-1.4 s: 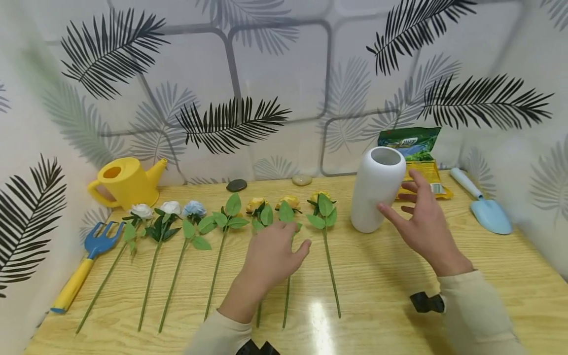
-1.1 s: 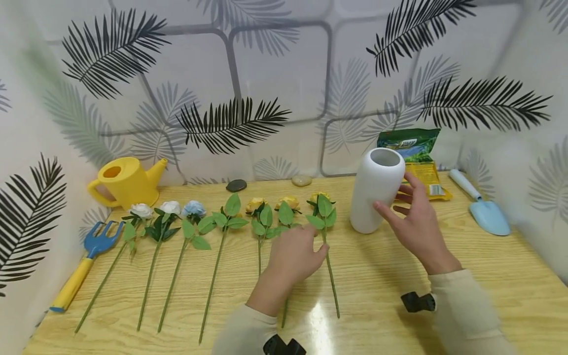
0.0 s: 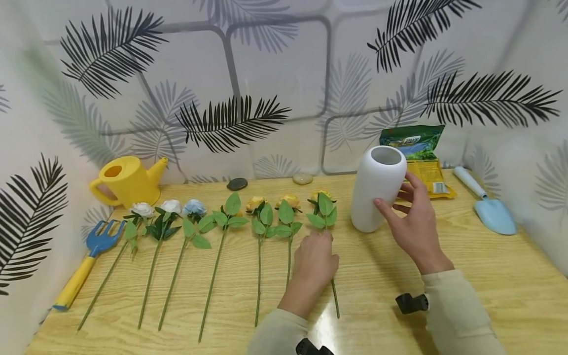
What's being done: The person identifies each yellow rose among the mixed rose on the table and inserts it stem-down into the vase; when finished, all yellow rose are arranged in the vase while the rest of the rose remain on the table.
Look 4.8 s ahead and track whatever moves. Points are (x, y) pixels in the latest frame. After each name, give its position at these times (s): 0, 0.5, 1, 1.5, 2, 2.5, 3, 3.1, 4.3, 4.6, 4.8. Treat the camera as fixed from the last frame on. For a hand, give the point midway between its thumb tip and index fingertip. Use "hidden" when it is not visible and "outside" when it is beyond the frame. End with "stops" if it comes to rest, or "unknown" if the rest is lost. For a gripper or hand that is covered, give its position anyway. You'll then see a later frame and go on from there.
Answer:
yellow rose: (326, 229) (325, 229) (326, 227) (324, 223) (324, 214) (322, 189) (344, 156) (349, 147) (412, 72) (404, 68) (404, 72)
left hand: (329, 242) (324, 240) (322, 238) (320, 235) (321, 227) (320, 203) (340, 171) (343, 166) (396, 103) (395, 99) (395, 98)

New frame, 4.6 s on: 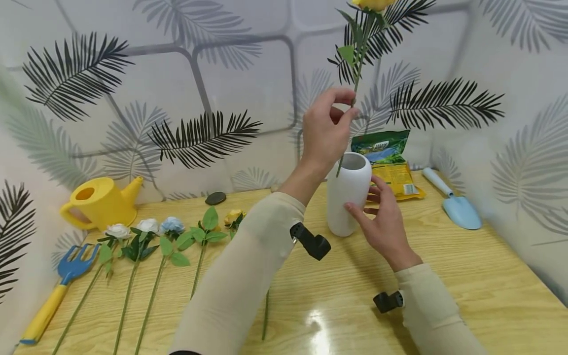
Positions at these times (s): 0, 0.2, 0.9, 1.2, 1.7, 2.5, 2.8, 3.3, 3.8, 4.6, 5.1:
yellow rose: (357, 81) (358, 84) (361, 66) (363, 77) (370, 100) (375, 126) (380, 128) stops
left hand: (353, 109) (353, 108) (358, 94) (358, 106) (360, 129) (362, 147) (364, 148) stops

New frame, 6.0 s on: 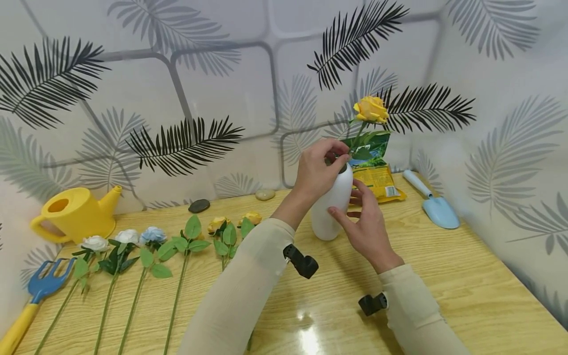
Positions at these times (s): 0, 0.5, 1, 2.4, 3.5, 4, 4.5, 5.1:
yellow rose: (358, 138) (357, 138) (354, 142) (345, 149) stops
yellow rose: (250, 222) (250, 222) (250, 222) (250, 222) (250, 222) (250, 222) (250, 222) (252, 253)
left hand: (345, 156) (343, 156) (337, 154) (300, 160) (261, 234) (259, 253) (258, 259) (260, 263)

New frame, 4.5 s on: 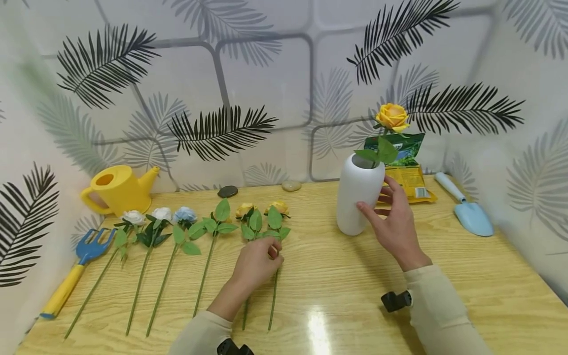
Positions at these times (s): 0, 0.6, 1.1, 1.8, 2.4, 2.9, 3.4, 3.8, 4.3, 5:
yellow rose: (278, 242) (278, 242) (279, 241) (284, 238) (293, 222) (307, 197) (321, 168) (332, 139) (342, 119) (354, 95)
left hand: (283, 248) (284, 252) (283, 251) (286, 246) (295, 231) (308, 209) (321, 181) (332, 156) (342, 140) (354, 117)

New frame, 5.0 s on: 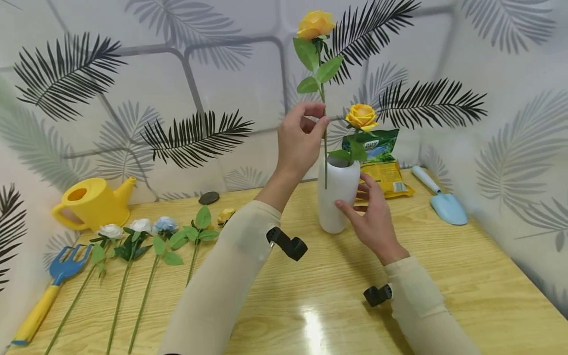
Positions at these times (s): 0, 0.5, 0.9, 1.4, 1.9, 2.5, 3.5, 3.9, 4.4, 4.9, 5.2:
yellow rose: (323, 97) (316, 84) (311, 77) (321, 91) (333, 114) (334, 117) (337, 128) (337, 125) (336, 127) (335, 133) (335, 136)
left hand: (325, 118) (322, 107) (319, 99) (327, 114) (334, 133) (334, 135) (331, 134) (329, 139) (329, 142) (325, 145) (323, 146)

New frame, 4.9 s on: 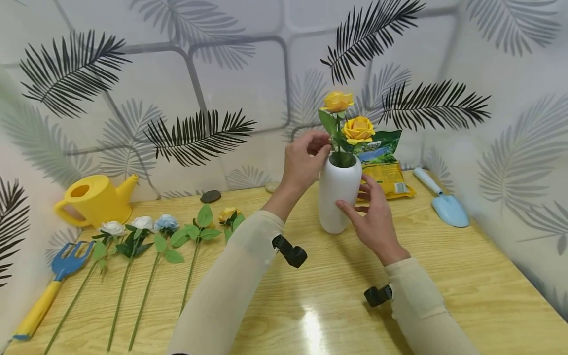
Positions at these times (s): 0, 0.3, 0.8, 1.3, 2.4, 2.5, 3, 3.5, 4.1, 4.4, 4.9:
yellow rose: (231, 226) (231, 226) (231, 226) (231, 226) (231, 226) (231, 226) (231, 226) (227, 250) (229, 249) (230, 248) (238, 240)
left hand: (328, 145) (326, 146) (319, 152) (303, 167) (241, 222) (239, 227) (244, 243) (246, 250) (244, 252) (245, 250) (252, 241)

